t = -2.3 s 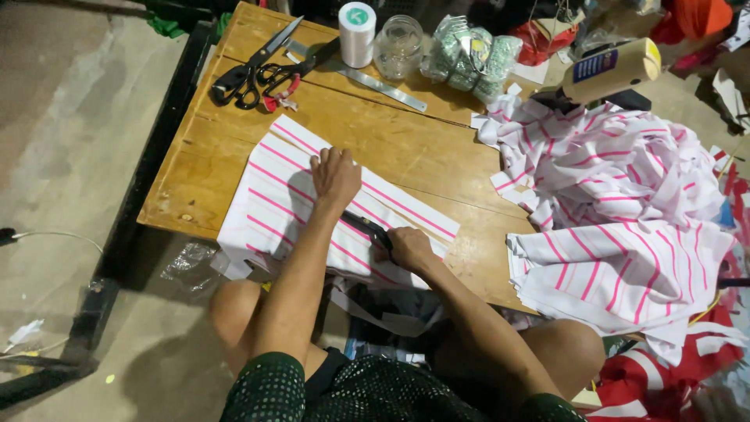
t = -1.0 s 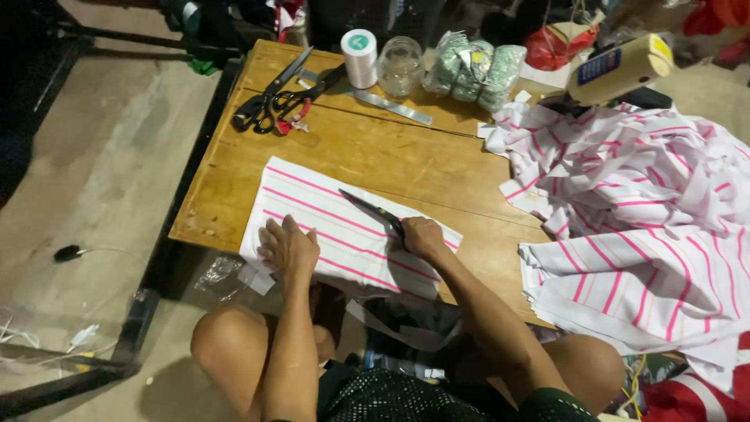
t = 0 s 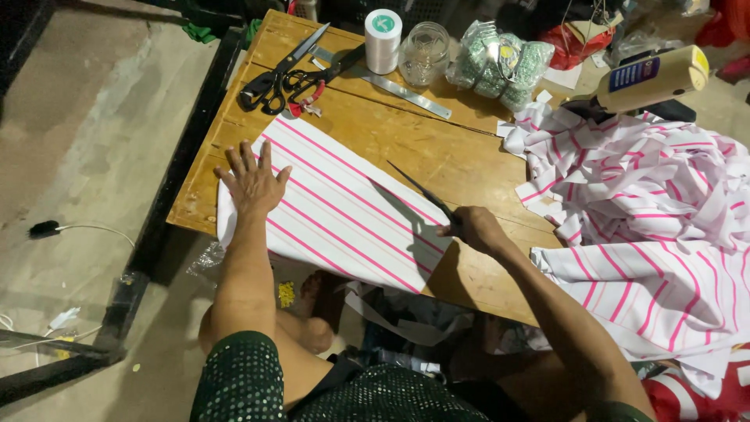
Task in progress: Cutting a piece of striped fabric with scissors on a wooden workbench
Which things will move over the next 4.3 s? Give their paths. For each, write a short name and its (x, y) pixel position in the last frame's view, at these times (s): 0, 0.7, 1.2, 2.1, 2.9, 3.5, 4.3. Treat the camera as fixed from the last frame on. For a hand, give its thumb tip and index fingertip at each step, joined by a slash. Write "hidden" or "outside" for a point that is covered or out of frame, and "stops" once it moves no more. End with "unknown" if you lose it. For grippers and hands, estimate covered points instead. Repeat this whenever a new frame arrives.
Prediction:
black tailor scissors: (438, 204) (503, 268) (499, 277) (497, 269) (484, 266) (478, 259) (468, 253)
left hand: (286, 167)/(266, 144) (399, 240)/(366, 207) (402, 244)/(366, 207) (403, 245)/(366, 207) (405, 249)/(365, 209) (408, 250)/(367, 210) (409, 254)/(368, 213)
right hand: (447, 231)/(452, 228) (521, 302)/(530, 301) (513, 306)/(524, 308) (513, 288)/(527, 297) (495, 287)/(511, 294) (487, 287)/(506, 289) (485, 277)/(496, 283)

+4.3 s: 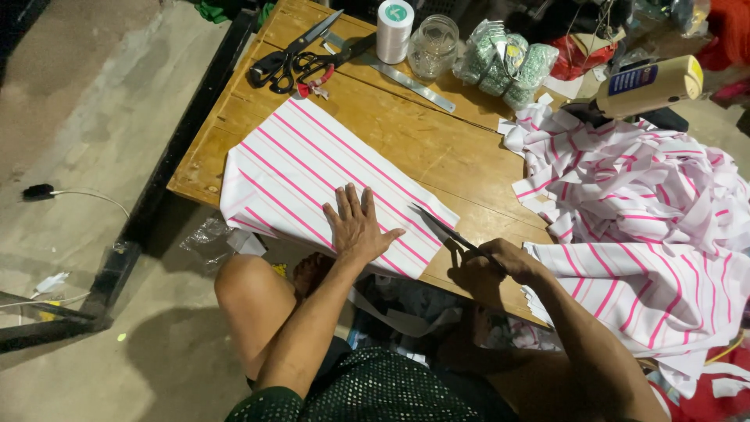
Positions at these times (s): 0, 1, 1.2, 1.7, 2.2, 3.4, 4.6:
black tailor scissors: (461, 239) (448, 230) (451, 234) (442, 226) (439, 226) (449, 230) (458, 234)
right hand: (476, 263)/(485, 269) (452, 254)/(467, 257) (459, 263)/(475, 265) (448, 256)/(463, 255) (447, 254)/(463, 257) (466, 260)/(475, 262) (469, 262)/(484, 265)

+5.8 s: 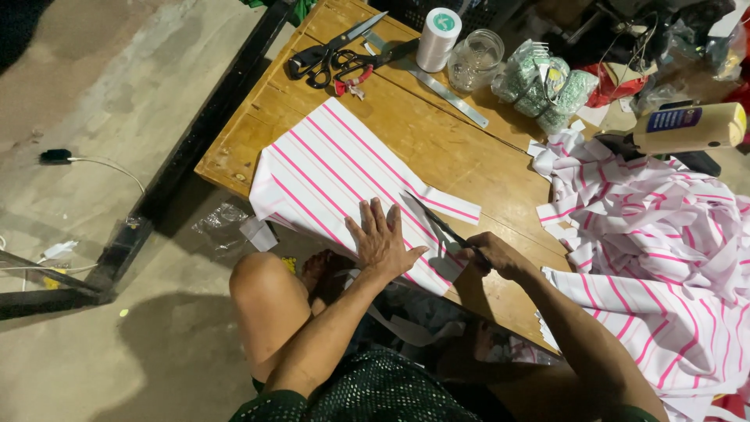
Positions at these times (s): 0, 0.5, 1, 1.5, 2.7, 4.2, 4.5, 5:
black tailor scissors: (446, 229) (441, 224) (435, 216) (424, 205) (401, 182) (418, 215) (406, 204) (402, 200)
white fabric piece with pink stripes: (357, 197) (358, 196) (358, 196) (357, 196) (355, 198) (384, 226) stops
left hand: (425, 251)/(394, 207) (425, 250)/(395, 207) (425, 250)/(395, 206) (423, 251)/(395, 206) (420, 253)/(394, 218) (370, 201)/(334, 169) (369, 202)/(333, 168) (370, 201)/(343, 167)
right hand: (460, 252)/(468, 263) (451, 247)/(463, 257) (445, 238)/(454, 247) (430, 229)/(447, 238) (405, 204)/(419, 212) (418, 236)/(434, 244) (407, 227)/(424, 234) (401, 222)/(420, 230)

